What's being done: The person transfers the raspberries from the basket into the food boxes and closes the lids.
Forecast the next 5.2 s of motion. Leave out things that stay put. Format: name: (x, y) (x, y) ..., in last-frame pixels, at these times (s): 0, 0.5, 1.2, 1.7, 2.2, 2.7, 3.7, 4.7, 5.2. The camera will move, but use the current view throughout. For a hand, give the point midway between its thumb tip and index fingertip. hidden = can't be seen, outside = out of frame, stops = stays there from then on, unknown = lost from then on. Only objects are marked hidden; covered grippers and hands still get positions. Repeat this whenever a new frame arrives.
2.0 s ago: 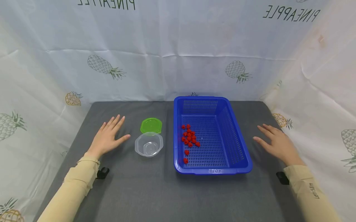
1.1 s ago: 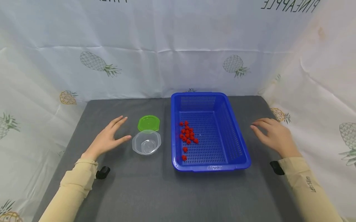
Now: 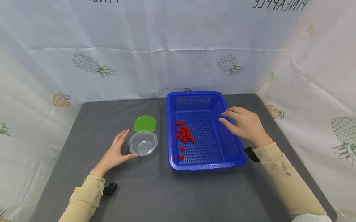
left hand: (131, 143) (132, 145) (136, 144) (138, 145) stops
right hand: (222, 119) (207, 119) (196, 129) (191, 135) (192, 140) (194, 141) (193, 143) (191, 141) (189, 137)

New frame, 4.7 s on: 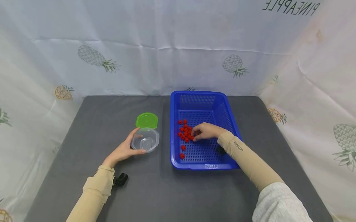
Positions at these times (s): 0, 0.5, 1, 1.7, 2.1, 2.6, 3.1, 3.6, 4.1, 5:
red raspberry: (192, 138) (191, 134) (191, 130) (194, 120) (192, 116) (173, 116) (152, 121) (138, 124) (131, 123) (136, 130)
right hand: (193, 141) (192, 136) (191, 132) (195, 121) (192, 119) (173, 118) (152, 123) (138, 125) (130, 125) (135, 132)

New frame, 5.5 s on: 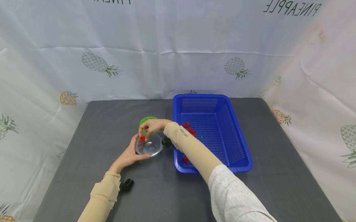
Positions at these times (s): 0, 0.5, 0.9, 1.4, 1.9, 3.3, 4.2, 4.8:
red raspberry: (142, 139) (145, 141) (146, 143) (144, 149) stops
right hand: (142, 140) (143, 142) (144, 141) (144, 141) (143, 140) (147, 132) (173, 124) (186, 117)

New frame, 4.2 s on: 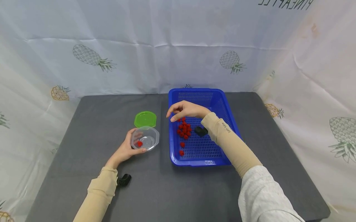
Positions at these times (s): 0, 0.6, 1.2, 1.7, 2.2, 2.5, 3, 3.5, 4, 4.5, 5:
red raspberry: (184, 120) (184, 120) (184, 120) (184, 120) (183, 118) (183, 118) (183, 118) (183, 116) (184, 110) (183, 103) (181, 100)
right hand: (169, 118) (181, 112) (182, 116) (183, 119) (183, 119) (182, 119) (183, 119) (183, 117) (184, 110) (184, 104) (183, 101)

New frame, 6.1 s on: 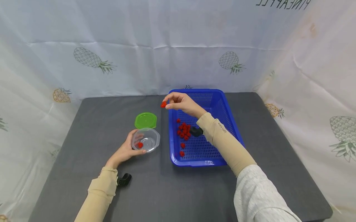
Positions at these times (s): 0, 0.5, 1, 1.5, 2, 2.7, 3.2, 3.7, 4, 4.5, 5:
red raspberry: (164, 105) (144, 109) (134, 116) (132, 122) (137, 130) (141, 136) (144, 147) stops
right hand: (165, 104) (144, 109) (133, 115) (131, 122) (135, 131) (139, 137) (138, 137) (136, 136) (135, 136) (132, 134) (136, 131)

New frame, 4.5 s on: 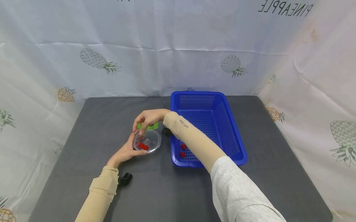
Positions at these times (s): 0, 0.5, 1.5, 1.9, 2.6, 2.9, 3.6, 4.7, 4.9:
right hand: (135, 133) (139, 131) (157, 118) (163, 119) (175, 116) (179, 116) (180, 119) stops

